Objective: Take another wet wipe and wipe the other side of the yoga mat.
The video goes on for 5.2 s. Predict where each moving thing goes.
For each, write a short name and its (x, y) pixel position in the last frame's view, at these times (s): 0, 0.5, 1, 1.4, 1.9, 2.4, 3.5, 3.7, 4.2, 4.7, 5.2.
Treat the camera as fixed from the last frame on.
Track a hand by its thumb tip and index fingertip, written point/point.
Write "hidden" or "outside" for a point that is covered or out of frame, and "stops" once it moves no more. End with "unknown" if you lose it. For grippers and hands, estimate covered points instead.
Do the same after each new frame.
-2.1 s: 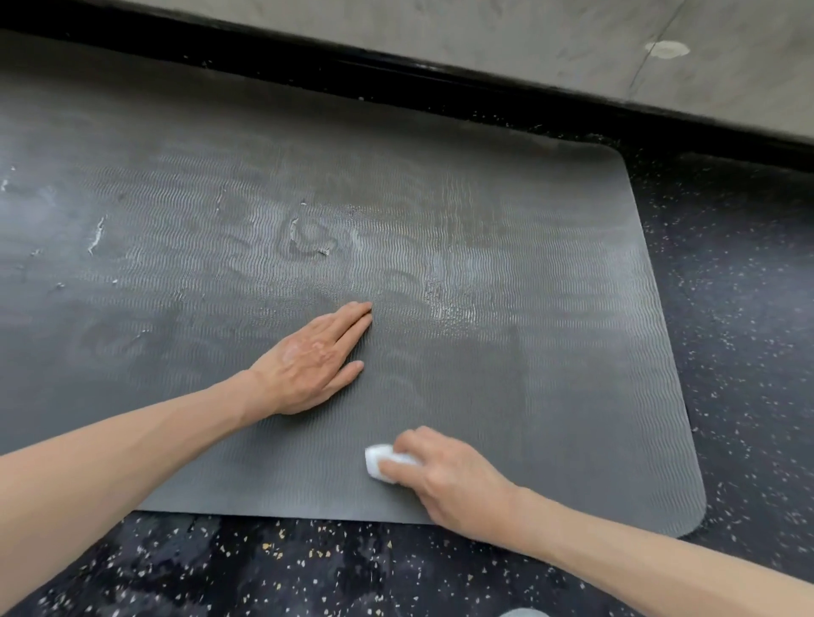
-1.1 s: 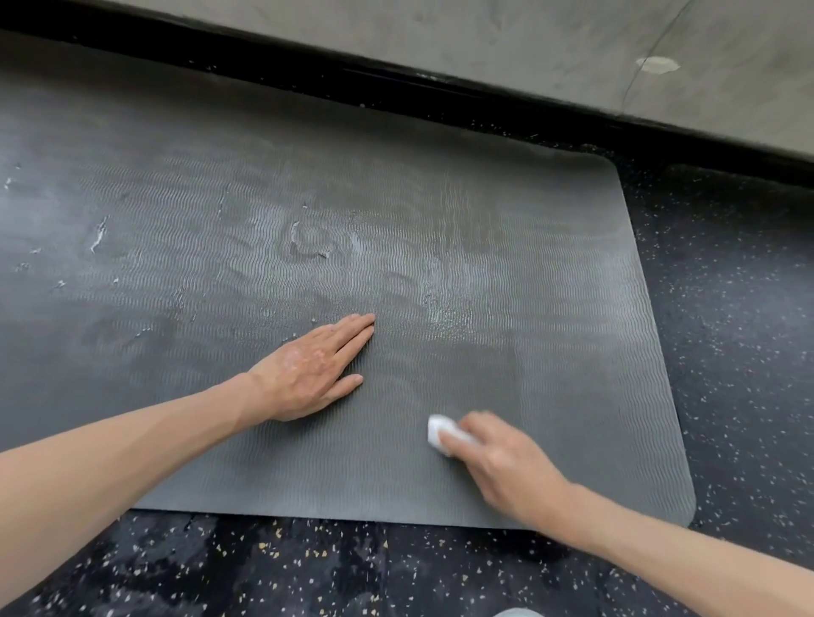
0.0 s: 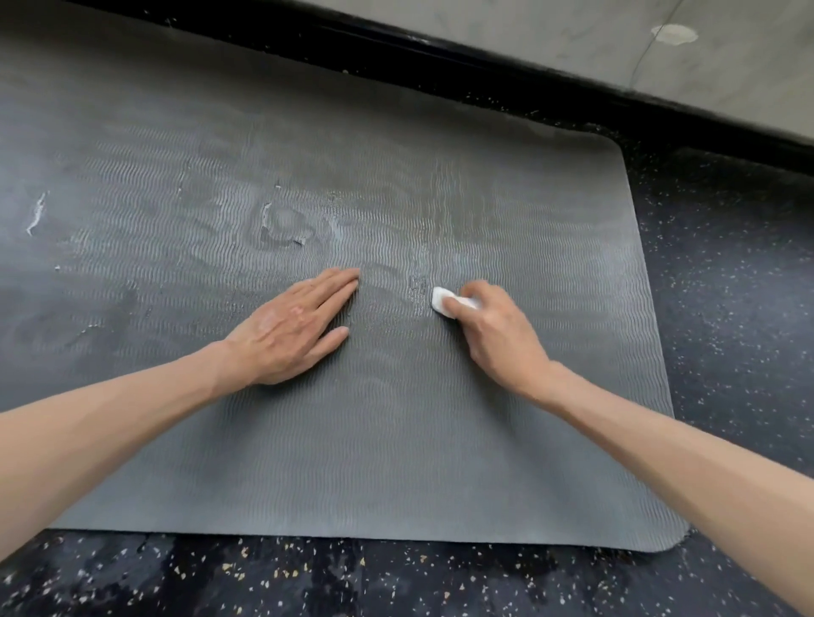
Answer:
folded white wet wipe: (446, 300) (404, 338) (407, 291) (414, 234) (426, 135) (415, 116) (447, 107) (451, 149) (465, 170) (465, 171) (465, 254)
left hand: (348, 325)/(349, 278) (375, 266)/(374, 229) (395, 198)/(389, 162) (394, 203)/(389, 171) stops
right hand: (464, 317)/(442, 302) (429, 349)/(401, 337) (435, 300)/(409, 292) (431, 241)/(414, 239) (451, 143)/(430, 140) (441, 127)/(421, 126) (475, 117)/(450, 111) (482, 157)/(457, 149) (494, 179)/(470, 176) (493, 184)/(472, 177) (495, 263)/(468, 251)

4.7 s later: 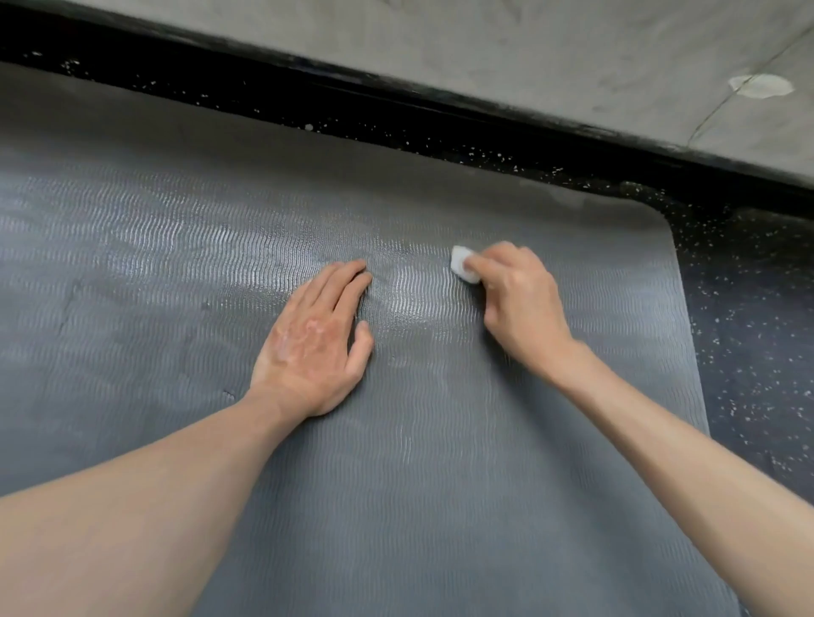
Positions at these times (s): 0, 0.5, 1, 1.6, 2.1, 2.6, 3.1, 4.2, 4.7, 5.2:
folded white wet wipe: (464, 265) (461, 392) (458, 414) (441, 392) (430, 486) (447, 444) (437, 504) outside outside outside
left hand: (365, 320)/(361, 273) (364, 321)/(360, 275) (365, 321)/(361, 276) (366, 322)/(361, 277) (363, 320)/(360, 275) (365, 319)/(361, 276) (363, 323)/(360, 275) (384, 548)/(401, 478) (387, 608)/(402, 523) (386, 604)/(400, 522)
right hand: (502, 284)/(474, 272) (501, 407)/(465, 390) (501, 423)/(461, 409) (482, 411)/(451, 394) (477, 500)/(435, 486) (491, 458)/(458, 441) (482, 528)/(446, 503) outside outside outside

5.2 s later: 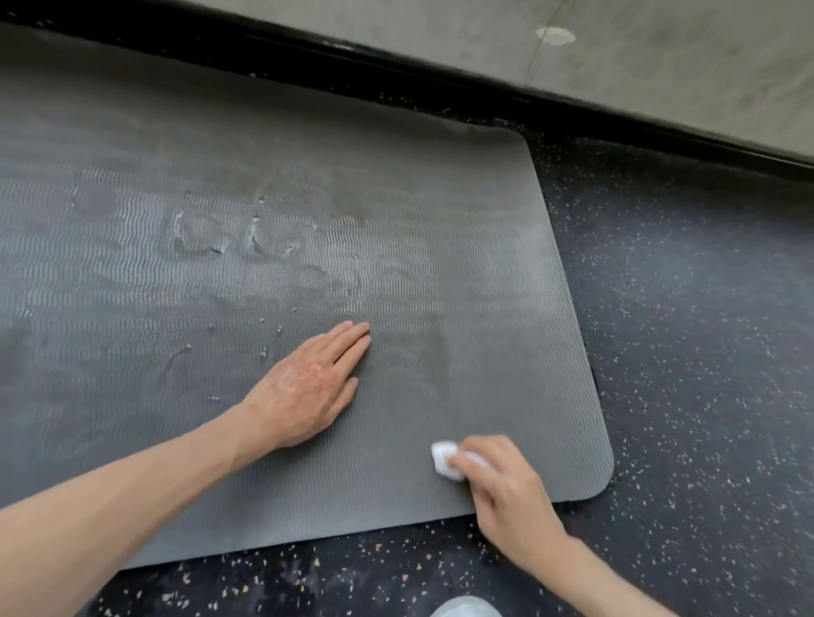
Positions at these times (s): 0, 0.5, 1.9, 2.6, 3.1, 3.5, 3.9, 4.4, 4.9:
folded white wet wipe: (448, 459) (445, 438) (428, 315) (435, 251) (425, 242) (415, 197) (413, 160) (426, 130) (442, 127)
left hand: (355, 376)/(359, 337) (354, 378)/(356, 341) (387, 245)/(383, 221) (394, 206)/(385, 178) stops
right hand: (482, 467)/(455, 458) (473, 443)/(453, 435) (451, 326)/(432, 316) (459, 262)/(443, 255) (452, 249)/(433, 242) (445, 207)/(424, 199) (441, 175)/(420, 163) (454, 138)/(429, 129) (464, 136)/(443, 124)

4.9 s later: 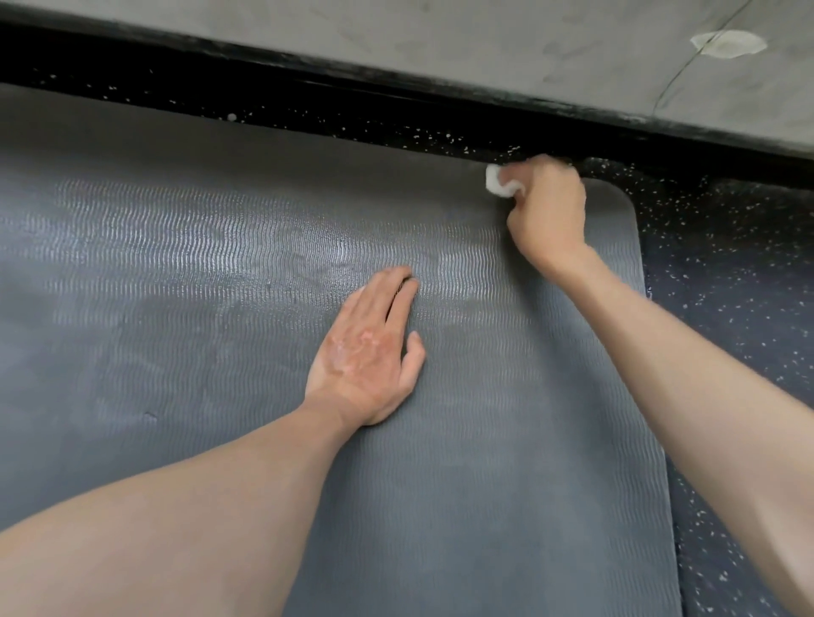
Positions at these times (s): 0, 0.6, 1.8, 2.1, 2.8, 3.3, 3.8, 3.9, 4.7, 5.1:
folded white wet wipe: (500, 182) (496, 240) (487, 338) (482, 418) (476, 453) (465, 436) (453, 434) (448, 510) (460, 604) outside
left hand: (415, 329)/(405, 279) (414, 332)/(404, 282) (415, 331)/(404, 279) (414, 331)/(406, 279) (412, 331)/(402, 280) (416, 331)/(405, 282) (416, 331)/(405, 281) (415, 331)/(404, 281) (415, 331)/(409, 280) (409, 345)/(405, 301)
right hand: (533, 201)/(503, 175) (534, 263)/(502, 243) (526, 358)/(495, 341) (524, 435)/(490, 413) (521, 472)/(487, 454) (511, 454)/(476, 435) (497, 452)/(465, 436) (491, 528)/(455, 508) outside/(473, 603) outside

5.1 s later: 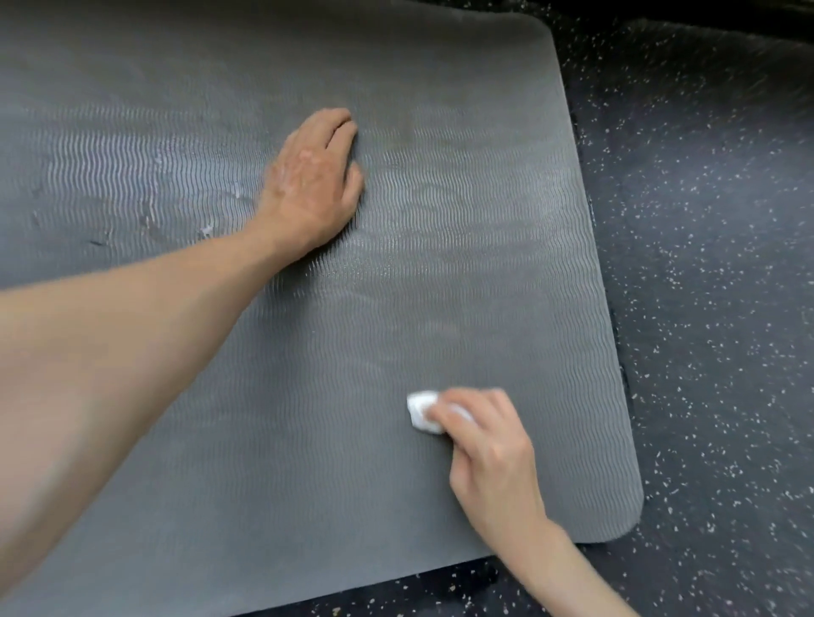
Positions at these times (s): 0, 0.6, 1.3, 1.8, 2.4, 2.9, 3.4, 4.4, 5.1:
folded white wet wipe: (425, 411) (448, 367) (457, 508) (464, 501) (499, 482) (499, 412) (493, 298) (486, 222) (472, 112)
left hand: (351, 164)/(344, 131) (422, 346)/(424, 331) (422, 347)/(422, 329) (422, 344)/(423, 327) (421, 344)/(421, 329) (424, 345)/(424, 329) (423, 345)/(425, 329) (443, 186)/(430, 192) (437, 184)/(423, 192)
right hand: (467, 417)/(436, 412) (483, 371)/(456, 365) (501, 505)/(465, 508) (506, 489)/(475, 500) (537, 474)/(505, 481) (541, 412)/(511, 412) (529, 309)/(502, 300) (522, 233)/(493, 222) (505, 132)/(474, 116)

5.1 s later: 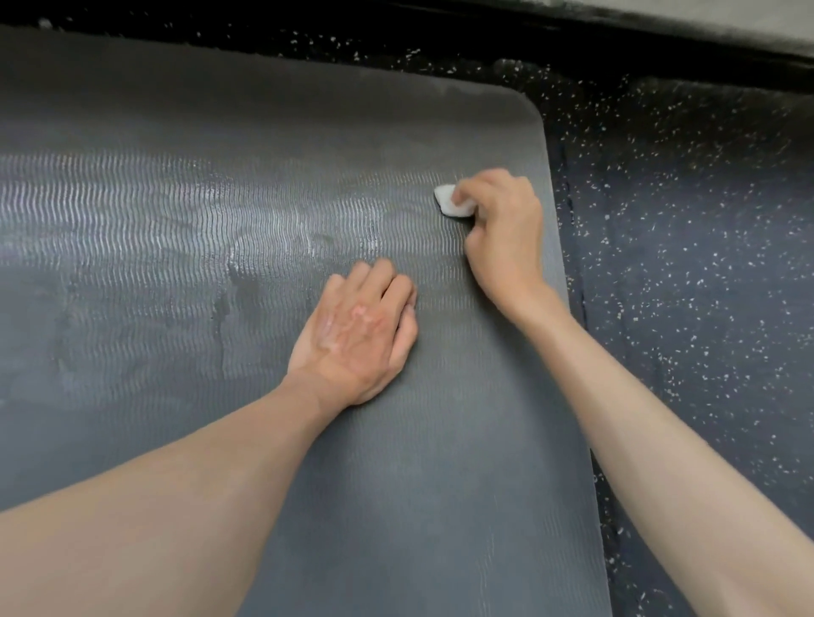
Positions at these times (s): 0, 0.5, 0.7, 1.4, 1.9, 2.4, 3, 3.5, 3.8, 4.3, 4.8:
folded white wet wipe: (453, 201) (452, 97) (456, 100) (480, 135) (484, 186) (496, 335) (493, 364) (491, 386) (488, 393) (475, 475) (471, 565)
right hand: (490, 226)/(455, 205) (484, 120)/(451, 94) (490, 127)/(453, 102) (514, 164)/(480, 142) (520, 208)/(487, 193) (539, 350)/(506, 338) (535, 379)/(503, 367) (532, 401)/(500, 390) (531, 405)/(498, 398) (521, 489)/(483, 483) (516, 557)/(477, 569)

